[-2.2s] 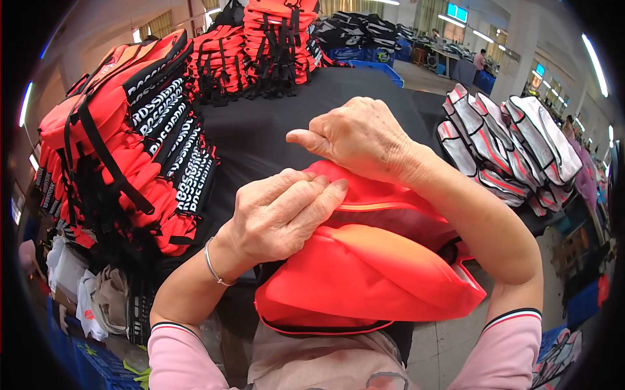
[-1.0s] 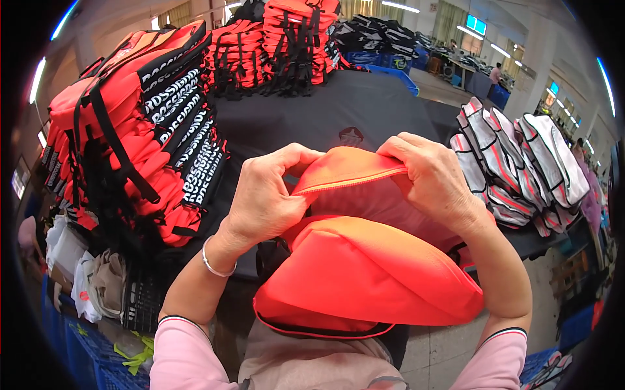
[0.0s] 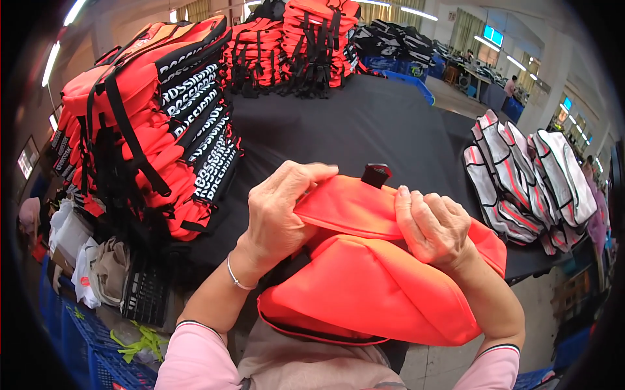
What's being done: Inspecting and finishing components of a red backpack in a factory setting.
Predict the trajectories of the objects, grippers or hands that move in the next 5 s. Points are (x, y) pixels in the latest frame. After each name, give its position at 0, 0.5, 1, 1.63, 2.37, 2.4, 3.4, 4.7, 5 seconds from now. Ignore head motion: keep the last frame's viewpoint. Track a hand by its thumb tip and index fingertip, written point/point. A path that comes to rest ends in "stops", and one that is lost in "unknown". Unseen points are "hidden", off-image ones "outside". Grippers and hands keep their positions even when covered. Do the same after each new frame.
red backpack: (376, 261) (371, 244) (329, 202) (327, 243) (313, 245) (312, 245) (338, 214) (345, 223) (345, 228)
left hand: (324, 194)/(327, 170) (295, 162)/(290, 140) (231, 96)/(239, 93) (353, 317)/(356, 297) (324, 319)/(325, 309) (322, 316)/(323, 308) (317, 245)/(316, 254) (303, 273)/(293, 254) (298, 286)/(296, 278)
right hand: (408, 199)/(404, 192) (480, 221)/(464, 189) (455, 103)/(460, 85) (387, 261)/(388, 258) (346, 317)/(345, 310) (345, 314)/(345, 308) (365, 239)/(368, 234) (420, 237)/(427, 231) (408, 288)/(408, 252)

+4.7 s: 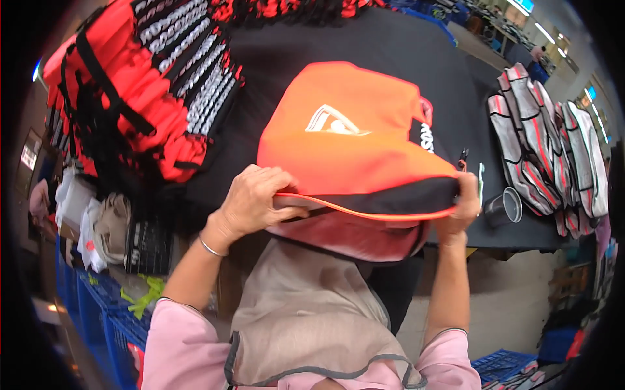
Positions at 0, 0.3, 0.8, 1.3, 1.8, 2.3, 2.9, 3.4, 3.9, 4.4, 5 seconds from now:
red backpack: (353, 156) (354, 162) (360, 179) (369, 148) (404, 131) (362, 144) (352, 181) (351, 185) (338, 197) (348, 198) (351, 195)
left hand: (303, 213)/(292, 191) (298, 227)/(296, 218) (318, 271)/(315, 243) (345, 176)/(354, 166) (354, 113)/(346, 122) (282, 180)/(290, 180) (283, 235)/(309, 228) (280, 251)/(305, 237) (287, 248)/(305, 233) (378, 270)/(377, 276) (338, 296)/(336, 287)
right hand: (441, 182)/(450, 176) (422, 241)/(427, 198) (348, 264)/(354, 245) (395, 202)/(391, 187) (430, 149)/(427, 138) (338, 219)/(345, 228) (331, 165)/(336, 140) (335, 171)/(340, 146) (351, 179)/(351, 153) (341, 170)/(344, 145) (372, 174)/(372, 166)

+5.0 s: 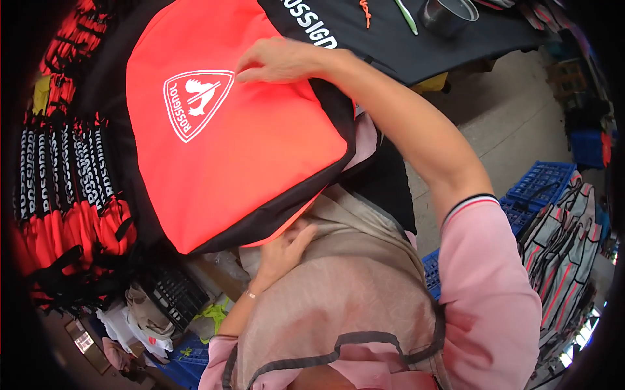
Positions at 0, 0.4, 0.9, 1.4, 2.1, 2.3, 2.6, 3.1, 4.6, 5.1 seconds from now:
red backpack: (239, 122) (243, 109) hidden (95, 231) (135, 210) (164, 199) (167, 189) (182, 165) (191, 150) (198, 139)
left hand: (313, 231)/(308, 219) (245, 218)/(236, 197) unknown
right hand: (244, 82)/(244, 71) (377, 133)/(358, 129) unknown

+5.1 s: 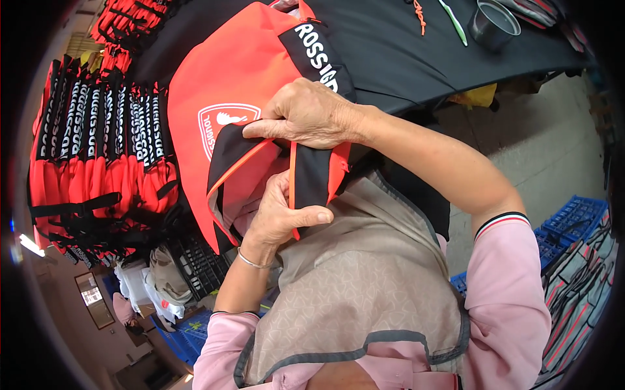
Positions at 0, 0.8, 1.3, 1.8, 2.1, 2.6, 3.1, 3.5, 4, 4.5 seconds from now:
red backpack: (259, 112) (209, 98) (148, 71) (164, 51) (221, 85) (225, 89) (245, 45) (264, 61) (274, 65) (255, 68)
left hand: (332, 212)/(326, 179) (208, 173)/(197, 163) (127, 98)/(95, 63) (145, 88)/(118, 52) (188, 156)/(198, 122) (225, 163)/(204, 72) (237, 115)/(229, 63) (261, 102)/(275, 78) (249, 109)/(272, 101) (203, 139)/(211, 90)
right hand: (248, 140)/(283, 135) outside (180, 12)/(142, 10) (195, 34)/(154, 18) (250, 123)/(230, 92) (243, 107)/(226, 78) (197, 56)/(222, 43) (240, 71)/(264, 55) (216, 81)/(236, 66) (215, 52)/(237, 37)

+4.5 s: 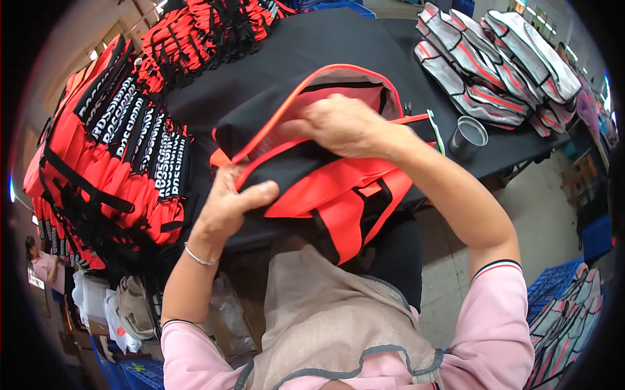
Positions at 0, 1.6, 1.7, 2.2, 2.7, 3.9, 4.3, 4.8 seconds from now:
red backpack: (322, 156) (314, 158) (325, 152) (239, 106) (294, 182) (303, 204) (321, 210) (316, 202)
left hand: (279, 189)/(285, 157) (330, 178)/(330, 188) (318, 169)/(322, 179) (39, 121)/(47, 83) (155, 97)/(155, 102) (260, 128)/(263, 119) (263, 126)/(250, 118) (306, 126)/(296, 110)
right hand: (301, 134)/(310, 128) (315, 131)/(320, 131) (304, 127)/(309, 125) (396, 117)/(392, 88) (366, 117)/(381, 99) (309, 74)/(318, 81) (304, 114)/(308, 106) (412, 118)/(418, 118)

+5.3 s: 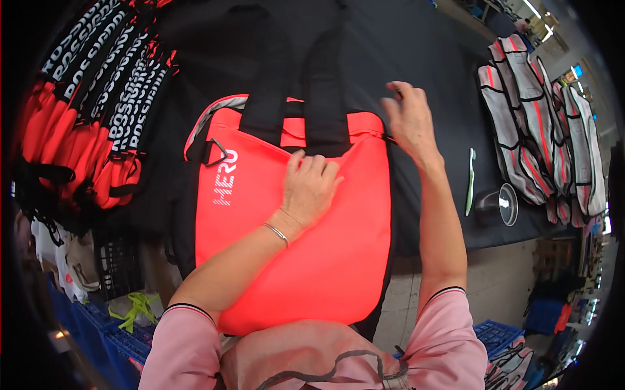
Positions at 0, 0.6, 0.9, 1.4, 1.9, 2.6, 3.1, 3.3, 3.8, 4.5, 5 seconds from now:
red backpack: (291, 214) (293, 230) (296, 234) (294, 231) (294, 234) (295, 234) (293, 237) (297, 236) stops
thread snips with orange cord: (428, 137) (385, 140) (399, 156) (397, 156) (393, 163) (392, 165) (390, 164) (395, 159) (334, 171) (349, 141) (351, 131)
left hand: (337, 177)/(332, 164) (338, 211)/(340, 193) (345, 182)/(336, 173) (343, 160)/(330, 158) (311, 210)/(313, 190) (313, 173)/(309, 172) (313, 175)/(313, 173) (309, 178)/(308, 175) (311, 178)/(309, 174) (333, 238)/(328, 236) (282, 177)/(284, 166)
right hand: (385, 104)/(393, 90) (368, 163)/(387, 131) (375, 176)/(391, 142) (373, 176)/(389, 144) (376, 176)/(388, 149) (375, 177)/(386, 153) (375, 176)/(385, 152) (375, 172)/(392, 144) (341, 173)/(349, 164) (347, 145)/(361, 136) (339, 127)/(340, 123)

